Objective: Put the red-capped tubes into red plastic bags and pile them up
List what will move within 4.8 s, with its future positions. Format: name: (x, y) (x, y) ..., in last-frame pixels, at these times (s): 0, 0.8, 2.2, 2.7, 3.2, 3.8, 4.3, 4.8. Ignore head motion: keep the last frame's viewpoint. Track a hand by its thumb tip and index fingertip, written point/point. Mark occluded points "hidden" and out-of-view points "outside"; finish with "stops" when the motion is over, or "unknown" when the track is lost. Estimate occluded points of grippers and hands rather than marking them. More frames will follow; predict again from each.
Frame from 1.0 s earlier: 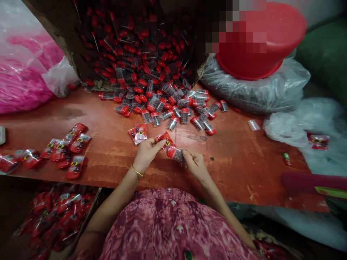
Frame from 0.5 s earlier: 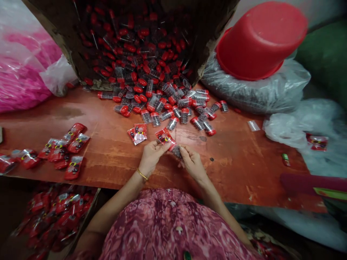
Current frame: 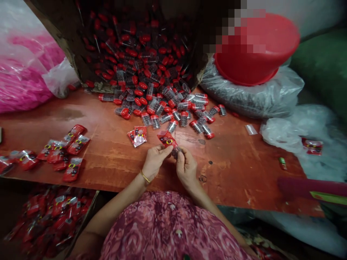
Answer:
red printed plastic bag: (168, 141) (162, 143) (78, 155) stops
red printed plastic bag: hidden hidden (144, 131) (157, 141) (159, 139) (164, 143) (163, 138) (161, 137)
red-capped clear tube: (172, 126) (172, 126) (178, 141) (179, 139) (180, 143) (174, 153) (175, 149) (169, 146)
left hand: (175, 147)/(174, 147) (171, 147)/(171, 150) (145, 133)/(145, 131) (160, 143)/(159, 146) (159, 138)/(157, 141) (167, 142)/(165, 143) (171, 144)/(167, 142) (168, 142)/(167, 146)
right hand: (179, 153)/(175, 149) (170, 152)/(172, 149) (164, 145)/(162, 140) (165, 144)/(162, 150) (180, 144)/(181, 144) (178, 152)/(177, 151) (177, 150)/(176, 147) (175, 149)/(173, 148)

